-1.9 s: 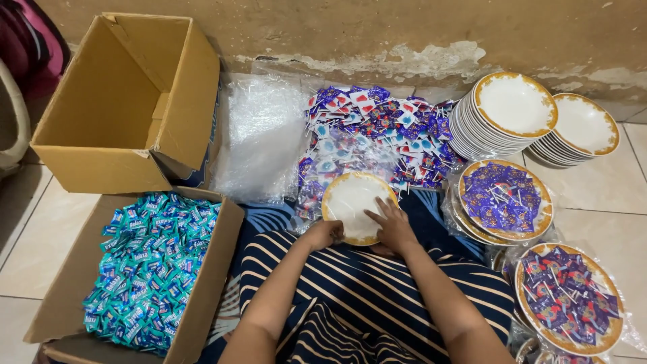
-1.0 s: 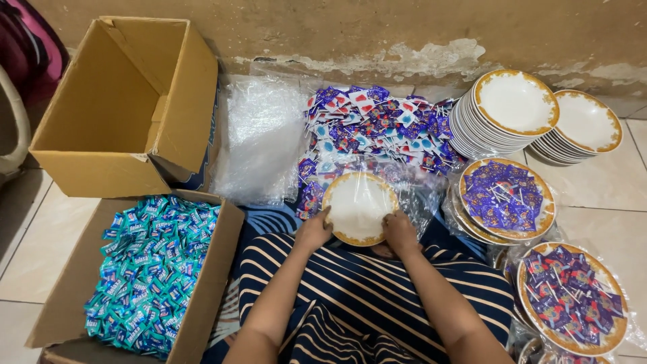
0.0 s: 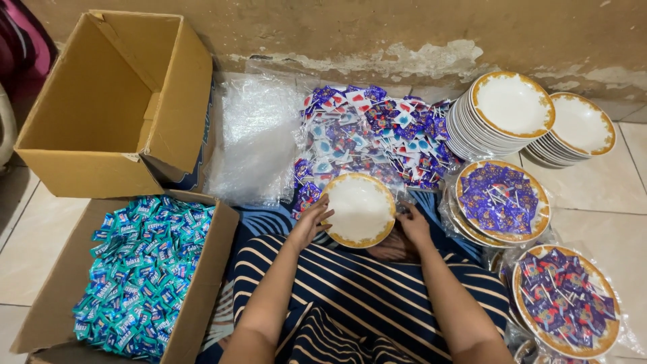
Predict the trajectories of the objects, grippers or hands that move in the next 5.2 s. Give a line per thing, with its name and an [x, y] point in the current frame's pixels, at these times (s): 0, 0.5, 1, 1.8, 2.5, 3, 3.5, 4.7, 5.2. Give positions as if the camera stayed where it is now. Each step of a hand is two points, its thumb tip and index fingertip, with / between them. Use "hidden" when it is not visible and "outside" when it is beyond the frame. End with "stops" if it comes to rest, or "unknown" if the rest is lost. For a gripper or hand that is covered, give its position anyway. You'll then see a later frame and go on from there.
white plate with gold rim: [358, 210] [357, 209] [357, 208] [390, 230] [361, 219] [363, 223] [364, 220] [356, 203] [365, 194]
left hand: [328, 205]/[327, 194] [333, 219]/[333, 205] [321, 189]/[325, 190] [332, 194]/[334, 194] [324, 208]/[300, 195] [321, 210]/[319, 206] [322, 207]/[320, 207] [324, 214]/[325, 214] [340, 223]/[337, 223]
right hand: [395, 213]/[400, 202] [378, 217]/[382, 197] [378, 217]/[383, 220] [417, 208]/[418, 200] [397, 215]/[402, 203] [399, 217]/[392, 201] [402, 222]/[400, 195] [372, 224]/[384, 222] [381, 215]/[385, 224]

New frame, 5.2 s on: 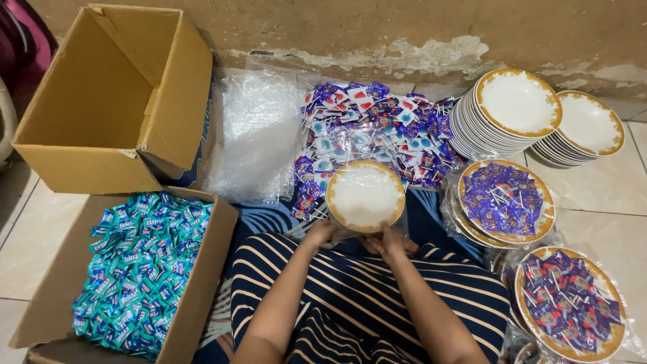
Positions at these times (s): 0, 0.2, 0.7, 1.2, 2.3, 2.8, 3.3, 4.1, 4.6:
white plate with gold rim: [365, 196] [366, 197] [361, 196] [364, 191] [359, 184] [357, 189] [356, 189] [357, 191] [355, 196]
clear plastic bag: [361, 177] [364, 185] [363, 199] [369, 205] [361, 198] [359, 204] stops
left hand: [340, 225]/[337, 224] [338, 225]/[335, 223] [339, 223]/[338, 226] [347, 225]/[347, 222] [361, 241]/[342, 205] [338, 225]/[340, 218] [325, 229]/[326, 224] [321, 195]/[321, 201] [321, 209]/[328, 214]
right hand: [381, 218]/[385, 226] [384, 221]/[388, 222] [362, 237]/[364, 239] [361, 220]/[363, 223] [355, 231]/[360, 215] [386, 254]/[403, 236] [398, 217]/[394, 209] [385, 211]/[384, 217] [392, 212]/[385, 209]

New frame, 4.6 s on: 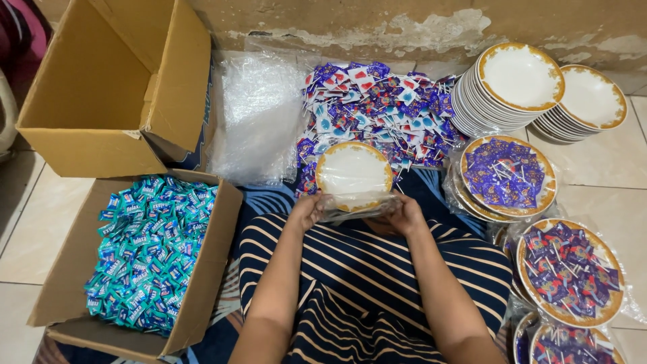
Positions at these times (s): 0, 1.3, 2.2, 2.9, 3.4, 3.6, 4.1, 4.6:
left hand: [321, 189]/[327, 195] [324, 203]/[328, 202] [321, 176]/[323, 180] [338, 200]/[329, 185] [322, 205]/[323, 190] [321, 207]/[325, 194] [309, 178]/[314, 181] [316, 177]/[320, 175]
right hand: [392, 190]/[385, 188] [398, 186]/[392, 181] [390, 187]/[390, 191] [384, 191]/[386, 188] [400, 195]/[406, 192] [394, 191]/[396, 191] [370, 186]/[372, 194] [388, 185]/[388, 195]

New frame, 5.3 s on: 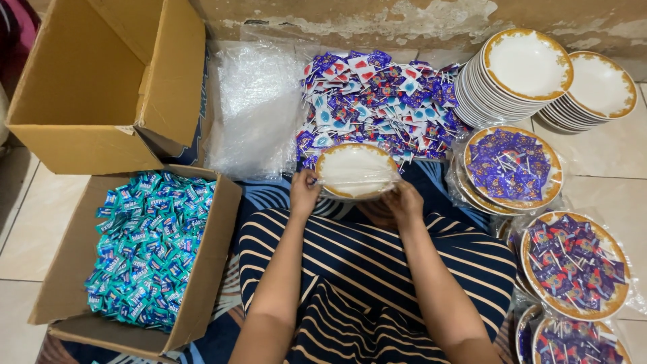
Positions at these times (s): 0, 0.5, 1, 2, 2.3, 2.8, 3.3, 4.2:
white plate with gold rim: [356, 171] [356, 176] [363, 178] [359, 181] [374, 178] [368, 175] stops
clear plastic bag: [356, 175] [356, 180] [363, 183] [359, 181] [373, 179] stops
purple wrapped lollipop: hidden hidden hidden hidden hidden [310, 174] [310, 174] [352, 210]
left hand: [322, 188]/[317, 178] [318, 177]/[318, 180] [321, 179]/[321, 183] [334, 184]/[326, 179] [344, 189]/[342, 179] [307, 202]/[308, 179] [305, 195]/[304, 190] [352, 209]/[357, 200]
right hand: [397, 181]/[400, 178] [394, 174]/[394, 178] [395, 184]/[397, 189] [385, 198]/[401, 193] [402, 191]/[412, 189] [392, 199]/[404, 190] [391, 193]/[401, 190] [365, 205]/[365, 201]

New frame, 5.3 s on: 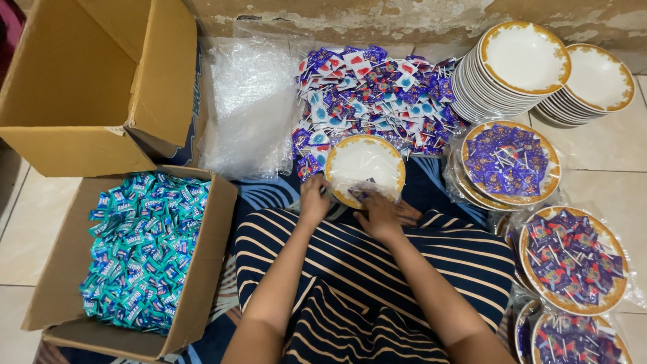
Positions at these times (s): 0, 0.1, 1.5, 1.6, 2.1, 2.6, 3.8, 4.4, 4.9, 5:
purple wrapped lollipop: [359, 192] [358, 190] [350, 164] stops
purple wrapped lollipop: [368, 186] [367, 185] [362, 161] stops
purple and red wrapped lollipop: hidden hidden [313, 184] [310, 184] [333, 197] [370, 187] [372, 164] stops
purple and red wrapped lollipop: hidden hidden hidden hidden hidden hidden [307, 166] [317, 171] [334, 181] [339, 185]
left hand: [326, 194]/[328, 188] [320, 191]/[321, 183] [319, 182]/[316, 178] [317, 181]/[314, 179] [336, 198]/[338, 187] [319, 187]/[319, 178] [323, 188]/[315, 169] [313, 177]/[310, 172] [337, 191]/[331, 187] [332, 188]/[332, 183]
right hand: [356, 213]/[360, 202] [351, 214]/[355, 201] [355, 201]/[351, 194] [352, 203]/[348, 195] [350, 209]/[350, 205] [377, 206]/[374, 201] [360, 191]/[356, 195] [368, 198]/[364, 199] [344, 202]/[343, 199] [350, 208]/[348, 206]

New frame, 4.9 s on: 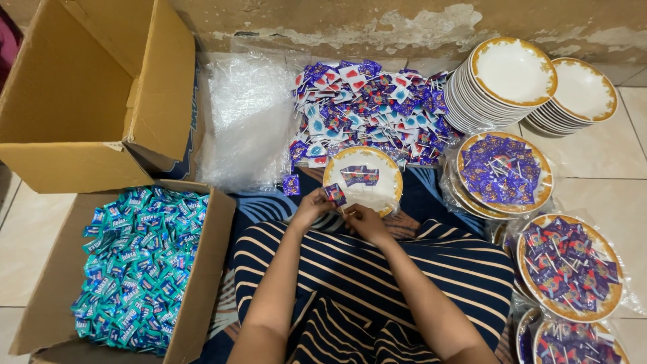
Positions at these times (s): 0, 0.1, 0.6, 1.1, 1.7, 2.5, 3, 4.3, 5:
purple and red wrapped lollipop: [335, 195] [340, 199] [367, 187] [360, 179] stops
blue lollipop in white and purple wrapper: hidden hidden hidden hidden [316, 160] [332, 204] [336, 210] [354, 183] [354, 183]
blue lollipop in white and purple wrapper: hidden hidden hidden hidden hidden hidden hidden [315, 166] [325, 194]
left hand: [338, 205]/[331, 201] [332, 202]/[332, 197] [316, 188]/[316, 187] [319, 173]/[316, 169] [322, 174]/[323, 165] [328, 208]/[330, 194] [330, 209]/[331, 206] [323, 167]/[317, 164] [320, 192]/[317, 185]
right hand: [344, 216]/[344, 213] [351, 221]/[349, 220] [368, 217]/[368, 214] [367, 204]/[374, 203] [362, 204]/[368, 203] [366, 211]/[364, 194] [355, 224]/[350, 220] [348, 204]/[348, 216] [357, 210]/[361, 196]

